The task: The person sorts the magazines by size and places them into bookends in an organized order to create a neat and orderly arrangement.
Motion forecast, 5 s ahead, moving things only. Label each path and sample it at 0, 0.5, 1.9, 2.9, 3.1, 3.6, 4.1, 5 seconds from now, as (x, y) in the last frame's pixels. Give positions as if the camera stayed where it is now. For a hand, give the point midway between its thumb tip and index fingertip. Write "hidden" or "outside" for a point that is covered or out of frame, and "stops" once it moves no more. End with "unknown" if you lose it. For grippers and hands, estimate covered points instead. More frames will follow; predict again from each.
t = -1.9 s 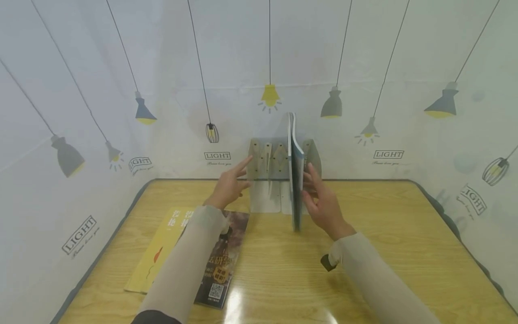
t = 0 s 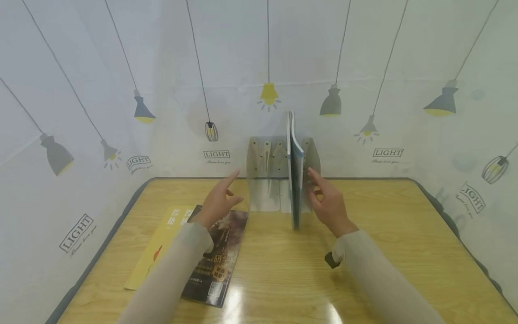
dark purple magazine: (214, 256) (214, 256) (214, 256) (204, 252) (203, 252) (203, 256) (207, 254) (226, 246)
left hand: (243, 183) (232, 194) (212, 217) (200, 222) (199, 223) (195, 227) (195, 222) (206, 216)

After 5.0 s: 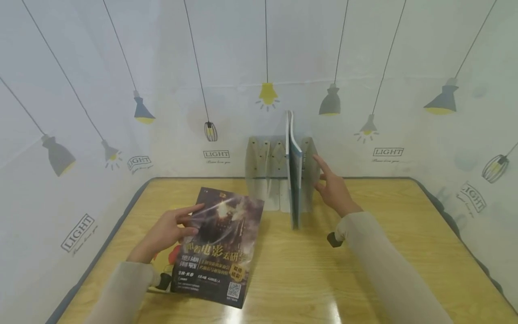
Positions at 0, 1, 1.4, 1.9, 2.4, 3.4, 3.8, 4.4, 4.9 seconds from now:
dark purple magazine: (219, 245) (233, 217) (233, 204) (235, 190) (239, 185) (243, 178) (246, 175) (246, 173) (243, 169)
left hand: (205, 216) (210, 202) (214, 196) (219, 191) (224, 186) (232, 182) (237, 182) (239, 179) (239, 177)

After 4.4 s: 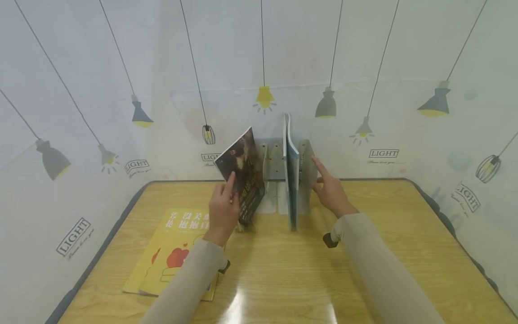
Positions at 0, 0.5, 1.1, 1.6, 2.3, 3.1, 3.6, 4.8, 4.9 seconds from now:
left hand: (237, 181) (237, 179) (237, 177) (236, 178) (236, 187) (216, 200) (199, 206) (186, 220) (185, 220)

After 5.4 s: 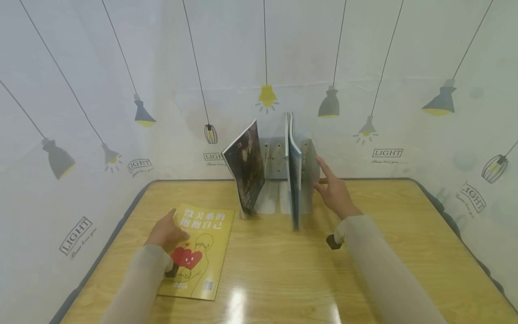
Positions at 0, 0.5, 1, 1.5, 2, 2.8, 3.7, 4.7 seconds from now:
yellow magazine with red heart: (193, 252) (192, 252) (186, 253) (184, 254) (184, 248) (188, 237) (208, 225) (223, 199)
left hand: (186, 219) (188, 217) (186, 221) (178, 221) (176, 216) (171, 210) (191, 204) (206, 187)

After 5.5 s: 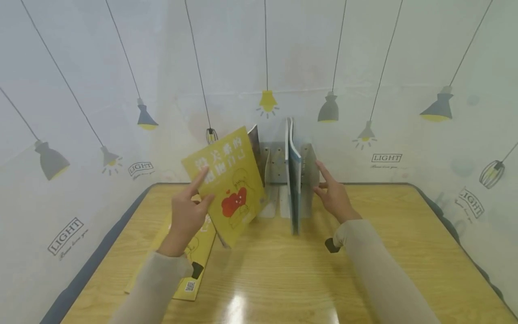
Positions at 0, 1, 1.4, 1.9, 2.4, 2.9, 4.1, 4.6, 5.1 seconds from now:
yellow magazine with red heart: (227, 184) (234, 178) (241, 179) (243, 181) (244, 179) (245, 177) (248, 174) stops
left hand: (214, 180) (225, 175) (231, 177) (234, 178) (234, 178) (235, 177) (237, 179) (235, 187) (221, 197)

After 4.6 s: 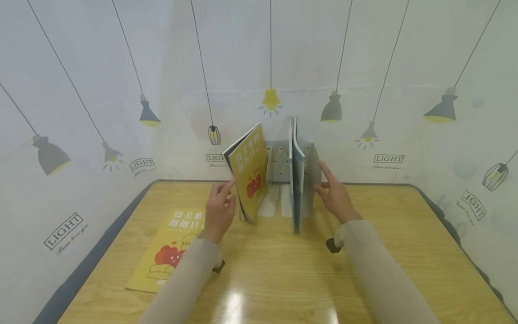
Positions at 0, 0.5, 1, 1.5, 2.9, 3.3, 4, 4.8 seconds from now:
yellow magazine with red heart: (172, 250) (172, 250) (172, 250) (172, 250) (184, 251) stops
left hand: (237, 185) (223, 195) (212, 204) (197, 214) (175, 223) (176, 221) (170, 228) (168, 220)

